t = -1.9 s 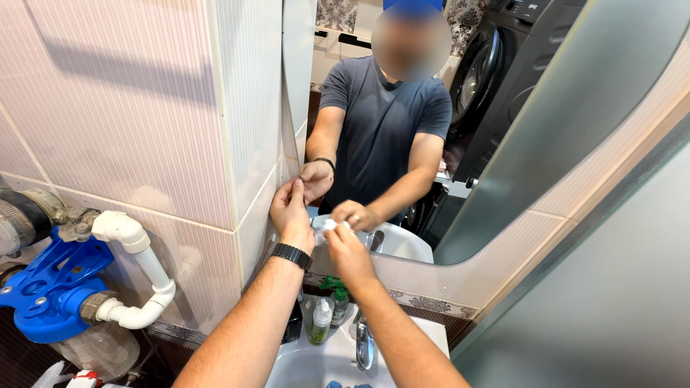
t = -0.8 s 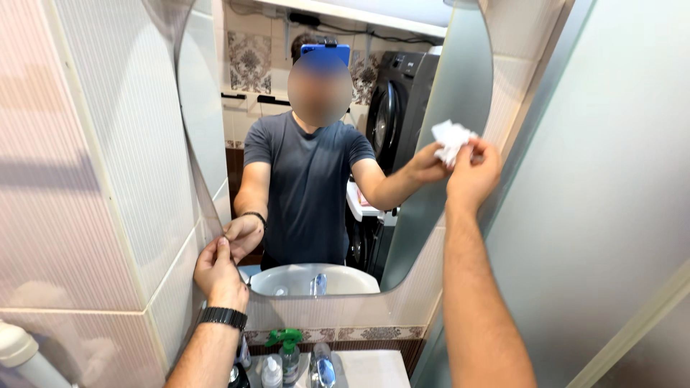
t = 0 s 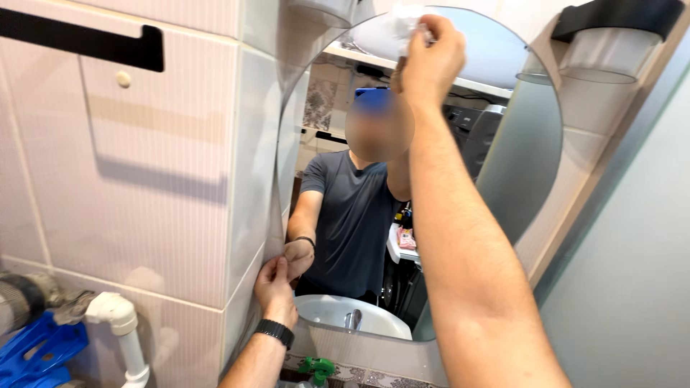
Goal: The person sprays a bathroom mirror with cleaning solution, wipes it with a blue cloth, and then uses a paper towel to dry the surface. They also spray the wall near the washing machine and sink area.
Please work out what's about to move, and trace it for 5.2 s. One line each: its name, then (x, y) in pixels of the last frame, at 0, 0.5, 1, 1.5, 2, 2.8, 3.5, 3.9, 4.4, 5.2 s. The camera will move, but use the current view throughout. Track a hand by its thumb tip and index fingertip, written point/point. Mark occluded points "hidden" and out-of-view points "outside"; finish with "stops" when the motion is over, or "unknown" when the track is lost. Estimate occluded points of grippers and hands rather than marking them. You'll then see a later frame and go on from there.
white paper towel: (411, 24) (325, 132) (442, 155) (427, 264) (415, 304) (415, 246) (436, 176) (386, 242) (298, 210) (311, 336)
left hand: (281, 258)/(283, 256) (274, 260)/(276, 258) (271, 258)/(272, 257) (273, 258)/(274, 256) (278, 268)/(282, 264) (396, 246)/(399, 237) (415, 183)/(419, 177) (371, 254)/(376, 249) (283, 224)/(284, 212) (293, 348)/(301, 337)
right hand: (420, 31)/(424, 20) (336, 127)/(336, 118) (455, 159)/(456, 154) (437, 269)/(437, 264) (424, 314)/(422, 307) (480, 314)/(483, 306) (467, 309)/(464, 304) (469, 317)/(469, 313) (472, 330)/(474, 321) (463, 333)/(470, 319)

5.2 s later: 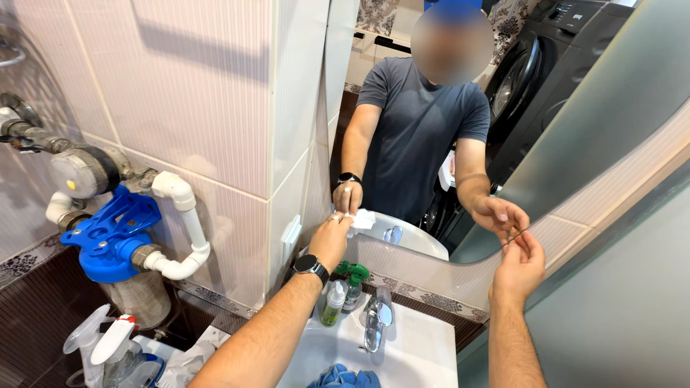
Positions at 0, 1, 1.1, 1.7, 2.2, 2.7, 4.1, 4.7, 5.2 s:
white paper towel: (359, 221) (370, 274) (365, 283) outside outside hidden hidden hidden hidden
left hand: (342, 229)/(350, 221) (359, 278)/(368, 267) (353, 291)/(362, 273) outside outside outside outside outside outside
right hand: (513, 243)/(524, 232) (377, 286)/(379, 272) (371, 292)/(373, 283) outside outside outside outside outside outside/(379, 382)

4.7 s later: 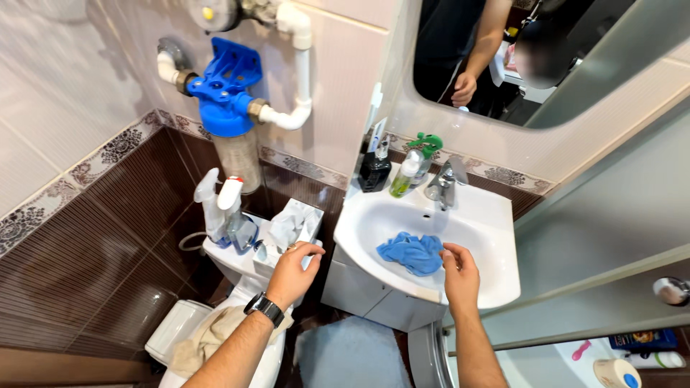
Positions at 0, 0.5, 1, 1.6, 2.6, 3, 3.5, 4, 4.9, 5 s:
white Cif spray bottle: (212, 211) (212, 211) (212, 211) (218, 219) (230, 259) outside outside outside outside outside
left hand: (318, 257)/(320, 251) (338, 244)/(339, 238) (250, 234)/(237, 226) (222, 225)/(213, 209) (231, 276)/(207, 245) outside outside outside outside outside
right hand: (447, 254)/(444, 246) (428, 242)/(426, 235) (372, 241)/(371, 235) (322, 236)/(319, 231) (207, 254)/(208, 209) (139, 385)/(114, 364) outside outside unknown

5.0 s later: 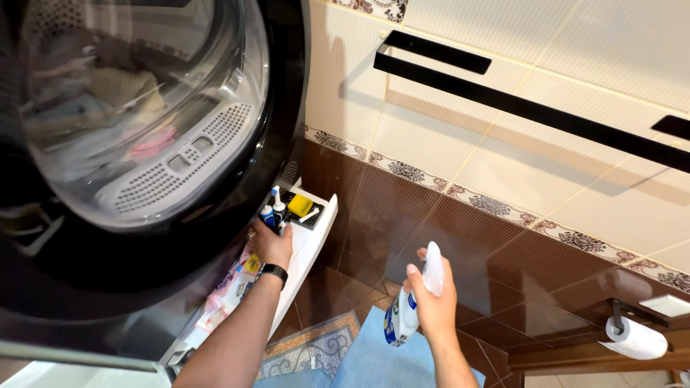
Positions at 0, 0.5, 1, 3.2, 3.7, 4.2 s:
white Cif spray bottle: (408, 308) (399, 302) (391, 304) outside outside (356, 351)
black holder with electric toothbrushes: (275, 217) (280, 224) (275, 246) hidden hidden hidden
black tray with yellow sponge: (304, 209) (304, 209) (304, 209) (304, 209) (304, 209) (255, 210)
left hand: (291, 226)/(259, 216) (291, 235)/(268, 221) (289, 255)/(265, 234) unknown
right hand: (411, 269)/(420, 251) (402, 262)/(413, 244) (393, 262)/(403, 243) outside (233, 340)/(234, 307) (360, 304)/(368, 280)

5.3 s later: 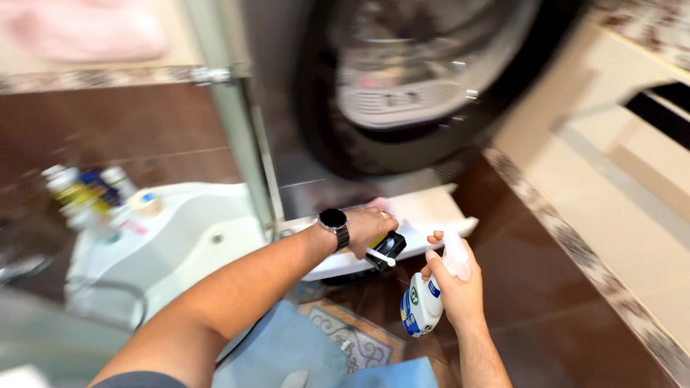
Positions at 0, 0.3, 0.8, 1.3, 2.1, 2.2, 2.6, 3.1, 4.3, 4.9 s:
white Cif spray bottle: (427, 295) (281, 364) outside outside outside outside outside outside outside outside
black tray with yellow sponge: (384, 248) (183, 378) outside outside outside stops
pink pack of wet wipes: (377, 206) (377, 206) (377, 206) (377, 206) (377, 206) (377, 206) (287, 309) (302, 315) outside outside
left hand: (359, 253)/(392, 230) (184, 385)/(215, 330) outside outside outside outside (272, 325)/(253, 309) (290, 321)/(292, 316) outside (152, 387)/(144, 353)
right hand: (431, 256)/(435, 236) (264, 324)/(259, 299) outside outside outside outside/(57, 378) (257, 357)/(262, 330) (325, 363)/(329, 337) outside (167, 373)/(170, 337)

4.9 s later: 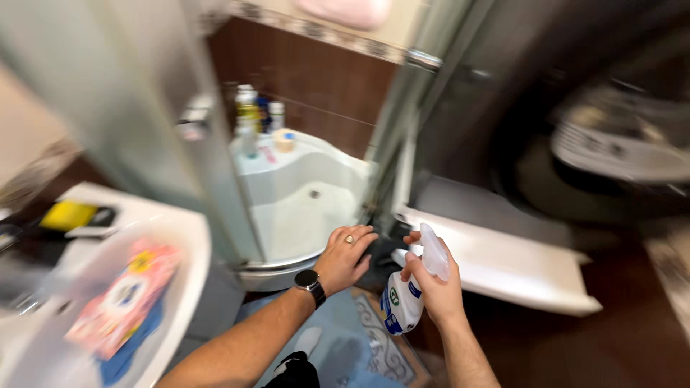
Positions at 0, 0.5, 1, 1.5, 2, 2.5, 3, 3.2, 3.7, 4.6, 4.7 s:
white Cif spray bottle: (408, 293) outside outside outside outside outside outside outside outside outside outside
white pull-out shelf: (498, 267) (552, 274) (503, 347) (502, 359) (551, 381) stops
left hand: (365, 259)/(374, 235) (477, 317)/(495, 320) (449, 343)/(466, 349) (457, 363)/(473, 363) outside outside outside outside outside outside outside
right hand: (410, 257)/(413, 236) outside/(648, 382) outside outside outside outside outside outside outside outside outside

